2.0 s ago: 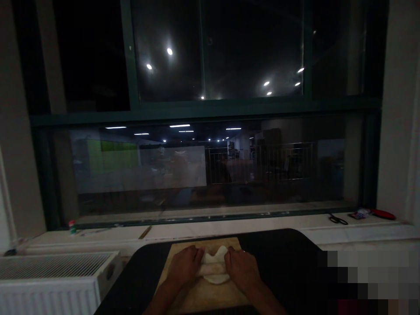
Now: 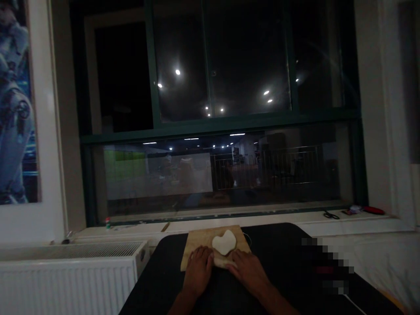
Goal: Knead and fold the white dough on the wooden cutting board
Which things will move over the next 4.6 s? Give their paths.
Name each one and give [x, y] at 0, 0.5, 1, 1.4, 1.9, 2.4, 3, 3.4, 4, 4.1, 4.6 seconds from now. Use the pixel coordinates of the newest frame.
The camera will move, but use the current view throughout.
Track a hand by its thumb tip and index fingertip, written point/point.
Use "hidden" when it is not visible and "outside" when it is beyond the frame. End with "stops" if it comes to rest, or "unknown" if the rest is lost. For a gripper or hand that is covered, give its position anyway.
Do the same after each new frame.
white dough: [224, 242] [227, 243] [226, 237] [224, 232] [222, 235] [225, 232] [228, 249] [226, 250] [227, 250] [229, 252] [235, 252]
wooden rolling pin: [222, 262] [229, 251] [226, 242] [227, 233] [228, 229] [227, 236] [228, 261] [228, 247] [228, 231] [236, 223] [236, 224]
left hand: [210, 255]/[212, 251] [217, 229]/[217, 232] [221, 226]/[220, 229] [221, 224]/[220, 224] [220, 220]/[219, 223] [217, 224]/[217, 228] [215, 252]/[215, 241] [215, 247]/[216, 241] [220, 238]/[223, 233] [225, 245]/[231, 241] [236, 254]/[242, 244]
right hand: [230, 264]/[232, 259] [241, 244]/[238, 244] [231, 238]/[235, 240] [235, 223]/[236, 229] [235, 218]/[237, 223] [234, 228]/[236, 234] [238, 264]/[238, 262] [236, 247]/[236, 243] [238, 234]/[239, 238] [244, 229]/[245, 238] [244, 229]/[245, 240]

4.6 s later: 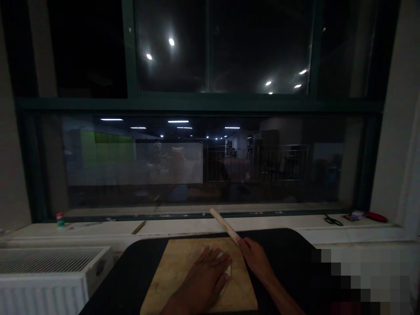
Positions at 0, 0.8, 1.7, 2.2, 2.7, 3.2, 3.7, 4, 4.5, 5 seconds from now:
white dough: [226, 273] [216, 254] [212, 264] [211, 263] [212, 264] [210, 262] [209, 264] [210, 263] stops
wooden rolling pin: [229, 230] [229, 228] [212, 243] [213, 260] [211, 261] [209, 266] [206, 275] [205, 282] [219, 258] [219, 264]
left hand: [227, 277]/[236, 261] [217, 227]/[211, 240] [198, 219]/[201, 213] [212, 231]/[208, 239] [209, 228]/[205, 238] [200, 234]/[201, 239] [192, 244]/[198, 239] [187, 260]/[192, 249] [206, 239]/[209, 229] [213, 235]/[215, 236]
right hand: [239, 238]/[238, 250] [239, 237]/[238, 248] [227, 248]/[226, 251] [225, 256]/[223, 247] [224, 261]/[223, 251] [225, 260]/[222, 249] [223, 268]/[220, 253] [213, 290]/[217, 267] [228, 264]/[230, 268] [233, 263]/[231, 257]

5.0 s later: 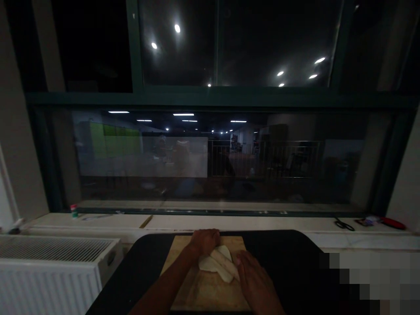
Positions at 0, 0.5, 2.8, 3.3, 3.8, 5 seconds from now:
wooden rolling pin: [224, 262] [220, 270] [204, 273] [216, 265] [224, 255] [215, 276]
left hand: [219, 233]/[220, 234] [210, 243]/[213, 235] [201, 240]/[206, 233] [197, 245]/[201, 236] unknown
right hand: [239, 264]/[236, 256] [233, 281]/[232, 266] unknown

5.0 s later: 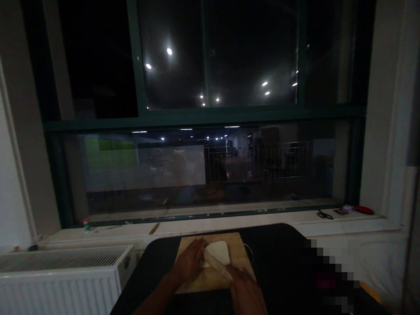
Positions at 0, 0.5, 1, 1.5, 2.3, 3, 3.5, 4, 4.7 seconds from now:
wooden rolling pin: [218, 266] [221, 258] [224, 246] [221, 250] [214, 266] [221, 248] [225, 241] [220, 249] [220, 259]
left hand: [202, 249]/[206, 243] [207, 242]/[209, 239] [215, 226]/[211, 233] [209, 235]/[210, 230] [200, 262]/[205, 250] [212, 231]/[212, 234] [215, 227]/[215, 226] [209, 237]/[212, 236] [206, 249]/[208, 243]
right hand: [237, 283]/[224, 268] [237, 254]/[233, 248] [236, 232]/[235, 237] [233, 242]/[229, 241] [222, 274]/[226, 256] [232, 237]/[233, 243] [235, 228]/[237, 233] [233, 244]/[234, 243] [228, 261]/[230, 247]

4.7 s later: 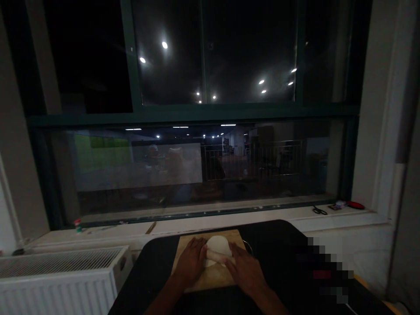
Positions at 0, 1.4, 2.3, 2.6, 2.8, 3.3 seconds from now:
wooden rolling pin: [219, 257] [219, 256] [225, 247] [225, 239] [226, 239] [225, 242]
left hand: [205, 247]/[207, 242] [208, 246]/[210, 237] [216, 232]/[215, 233] [217, 221]/[212, 226] [217, 217]/[211, 224] [215, 229]/[213, 232]
right hand: [228, 259]/[229, 245] [231, 255]/[230, 247] [234, 233]/[234, 238] [233, 221]/[235, 226] [233, 219]/[235, 223] [234, 231]/[234, 233]

